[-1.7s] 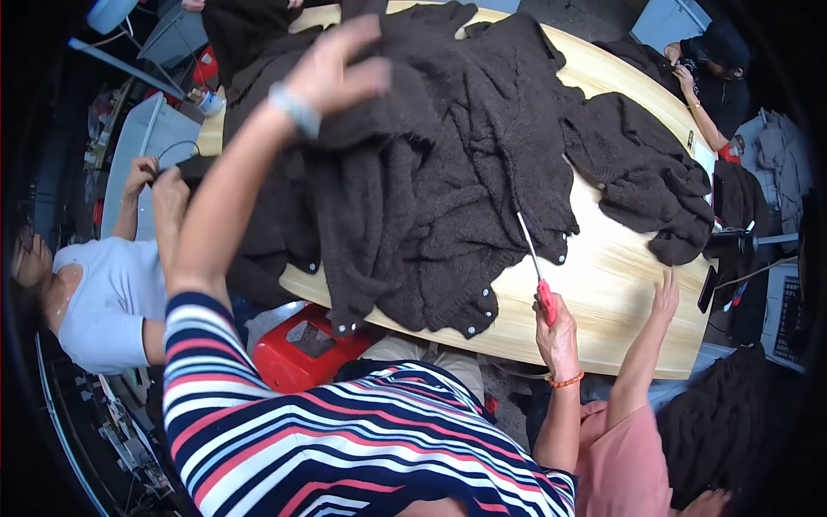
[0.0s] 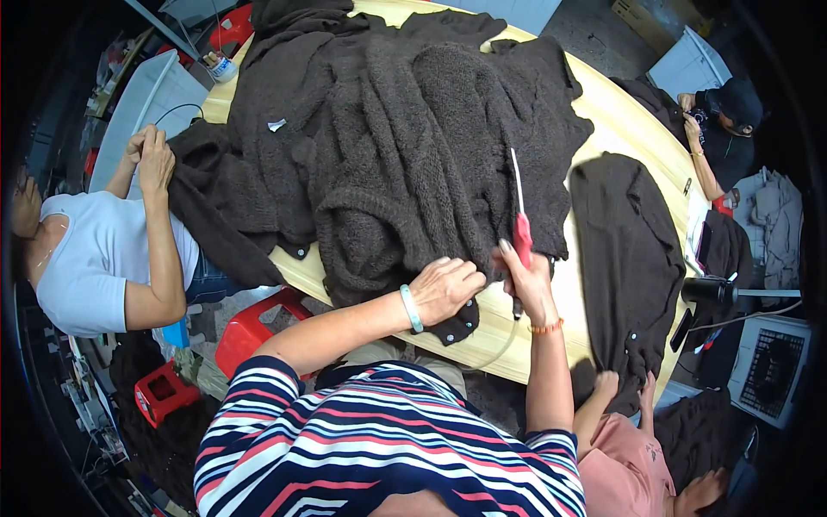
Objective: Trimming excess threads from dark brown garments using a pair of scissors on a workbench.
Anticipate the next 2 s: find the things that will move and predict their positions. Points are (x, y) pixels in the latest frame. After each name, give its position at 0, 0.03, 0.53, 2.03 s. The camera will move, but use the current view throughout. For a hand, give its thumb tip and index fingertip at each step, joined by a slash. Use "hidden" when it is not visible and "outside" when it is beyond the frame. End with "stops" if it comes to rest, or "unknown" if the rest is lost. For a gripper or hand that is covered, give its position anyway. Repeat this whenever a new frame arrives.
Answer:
red-handled trimming tool: (522, 229) (518, 220) (608, 82) (479, 293)
dark brown knit garment: (403, 181) (405, 180) (417, 150) (402, 176)
left hand: (476, 292)/(478, 284) (479, 295)/(481, 287) (415, 258)/(409, 239) (414, 228)/(421, 222)
right hand: (502, 240)/(494, 256) (499, 232)/(490, 246) (572, 89)/(570, 87) (485, 318)/(492, 298)

